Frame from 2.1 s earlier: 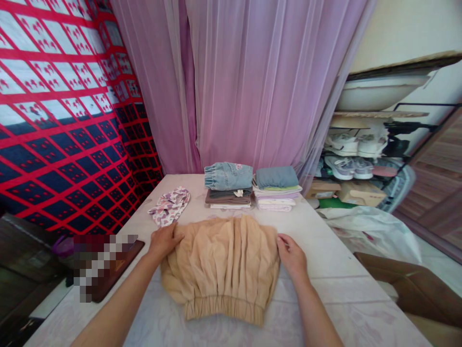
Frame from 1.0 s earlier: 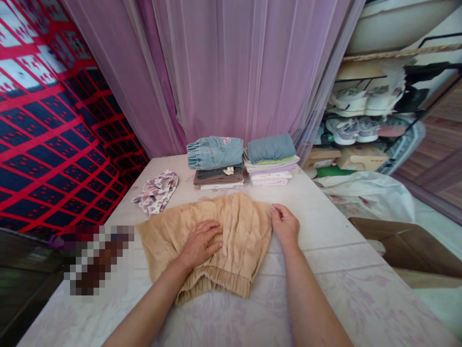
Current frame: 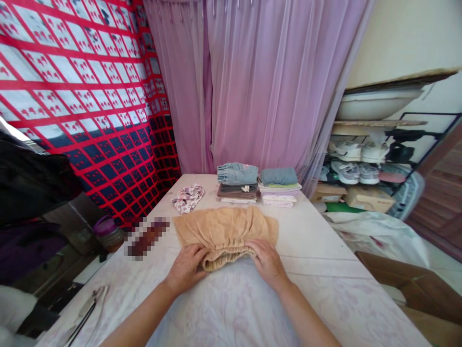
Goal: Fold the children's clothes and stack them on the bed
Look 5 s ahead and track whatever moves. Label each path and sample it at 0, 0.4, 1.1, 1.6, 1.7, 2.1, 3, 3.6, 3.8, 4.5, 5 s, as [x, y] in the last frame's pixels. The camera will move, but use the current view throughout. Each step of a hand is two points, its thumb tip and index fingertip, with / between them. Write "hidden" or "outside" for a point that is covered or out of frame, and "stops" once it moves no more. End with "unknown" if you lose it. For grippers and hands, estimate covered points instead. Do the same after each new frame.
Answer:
tan pleated skirt: [225, 236] [225, 189] [219, 188] [223, 196] [219, 197] [210, 195] [228, 197] [228, 234] stops
left hand: [206, 273]/[211, 254] [200, 165]/[203, 168] [204, 151]/[204, 158] [212, 150]/[211, 157] [215, 151]/[213, 159] [214, 150]/[211, 158] [209, 166]/[211, 167] [201, 262]/[208, 251] [199, 247]/[203, 247] [216, 233]/[218, 226] [255, 252]/[251, 231]
right hand: [255, 253]/[243, 245] [253, 168]/[250, 167] [255, 159]/[251, 161] [253, 166]/[250, 168] [247, 174]/[245, 174] [230, 189]/[241, 175] [252, 175]/[249, 170] [256, 267]/[243, 261] [250, 263]/[245, 259] [280, 231]/[283, 228] [274, 228]/[286, 223]

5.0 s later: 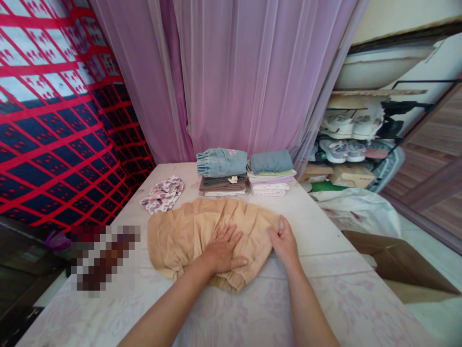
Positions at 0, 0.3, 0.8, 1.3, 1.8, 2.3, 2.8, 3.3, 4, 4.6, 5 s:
tan pleated skirt: [215, 242] [206, 241] [201, 240] [199, 240] [198, 239] [197, 239] [196, 239] [196, 246] [197, 246] [214, 247] [216, 247]
left hand: [248, 262]/[242, 232] [245, 257]/[241, 232] [218, 257]/[222, 255] [219, 261]/[224, 239] [218, 259]/[224, 244] [212, 253]/[217, 249] [213, 253]/[217, 246] [168, 229]/[167, 221] [158, 224]/[160, 227] [211, 228]/[212, 229] [220, 239]/[217, 222]
right hand: [268, 226]/[279, 216] [250, 215]/[259, 202] [217, 227]/[220, 208] [251, 225]/[254, 221] [244, 218]/[242, 216] [226, 231]/[229, 219] [214, 230]/[216, 218] [209, 227]/[211, 216] [195, 245]/[198, 231] [223, 219]/[218, 216] [241, 216]/[240, 207]

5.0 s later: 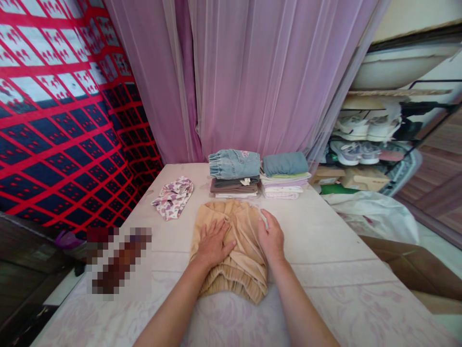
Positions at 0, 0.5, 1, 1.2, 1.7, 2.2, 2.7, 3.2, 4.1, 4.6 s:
tan pleated skirt: [231, 251] [229, 248] [230, 248] [230, 248] [229, 250] [230, 254] [226, 253] [226, 253] [226, 261] [226, 263]
left hand: [234, 242]/[230, 225] [234, 244]/[231, 224] [235, 247]/[236, 224] [235, 248]/[240, 226] [236, 249]/[240, 230] [235, 248]/[240, 230] [202, 210]/[198, 205] [210, 214]/[208, 212] [190, 232]/[200, 234] [219, 238]/[222, 226]
right hand: [257, 219]/[255, 210] [233, 229]/[230, 222] [241, 220]/[236, 220] [242, 220]/[235, 219] [236, 210]/[238, 208] [244, 224]/[235, 223] [249, 232]/[237, 232] [250, 232]/[236, 229] [261, 249]/[247, 251] [263, 252]/[250, 257]

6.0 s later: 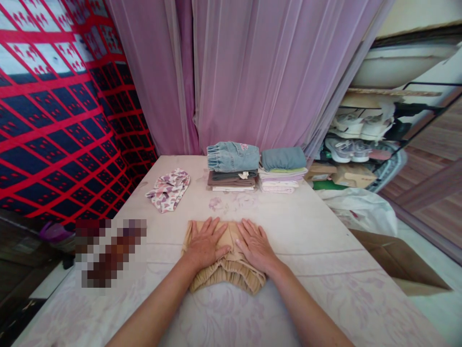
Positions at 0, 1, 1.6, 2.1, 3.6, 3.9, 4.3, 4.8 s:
tan pleated skirt: [226, 255] [220, 254] [221, 252] [237, 257] [244, 237] [247, 237] [241, 236] [237, 235]
left hand: [228, 249]/[226, 226] [198, 228]/[201, 218] [197, 236]/[196, 234] [229, 230]/[229, 223] [230, 237]/[223, 213] [246, 240]/[245, 222] [247, 243]/[240, 222] [214, 229]/[210, 225]
right hand: [239, 238]/[237, 224] [220, 251]/[219, 235] [220, 254]/[217, 244] [252, 236]/[243, 225] [258, 221]/[258, 222] [260, 229]/[260, 220] [246, 232]/[242, 218] [254, 228]/[255, 226]

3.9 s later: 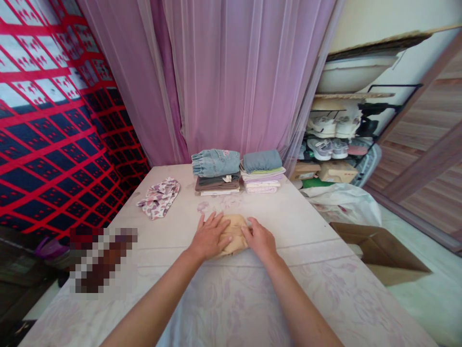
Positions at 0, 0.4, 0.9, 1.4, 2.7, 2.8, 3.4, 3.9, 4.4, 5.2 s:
tan pleated skirt: [231, 236] [227, 237] [223, 236] [228, 239] [215, 157] [215, 159] [218, 163] [217, 160] [219, 156] [215, 157]
left hand: [228, 239]/[229, 223] [231, 243]/[226, 223] [201, 231]/[198, 229] [217, 238]/[209, 237] [222, 155]/[221, 150] [225, 160]/[221, 153] [229, 164]/[225, 157] [228, 163]/[224, 157] [227, 155]/[223, 149] [170, 192]/[165, 192]
right hand: [243, 228]/[244, 220] [231, 232]/[228, 220] [239, 228]/[241, 226] [241, 230]/[243, 234] [231, 152]/[234, 155] [236, 153]/[235, 157] [242, 197]/[237, 200] stops

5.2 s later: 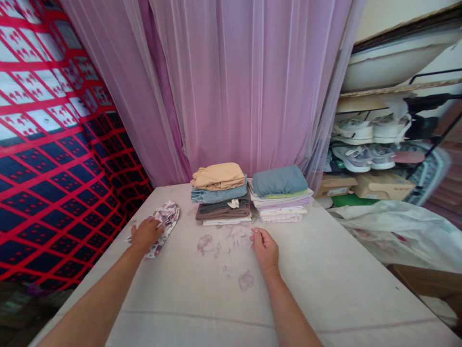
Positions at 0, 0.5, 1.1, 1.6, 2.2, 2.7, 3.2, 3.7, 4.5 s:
white heart-print shorts: [160, 227] [206, 282] [200, 285] [215, 333] [231, 336] [228, 335] [225, 327] [217, 295] [204, 314]
left hand: [165, 222]/[161, 221] [242, 290]/[245, 297] [229, 287]/[226, 304] outside outside outside [163, 279]/[162, 272] [166, 247]/[162, 245] outside
right hand: [256, 231]/[251, 232] [256, 232]/[252, 234] [242, 267]/[240, 259] [279, 306]/[274, 295] outside/[310, 314] outside/[308, 314] [240, 251]/[240, 249] [224, 218]/[226, 219] outside

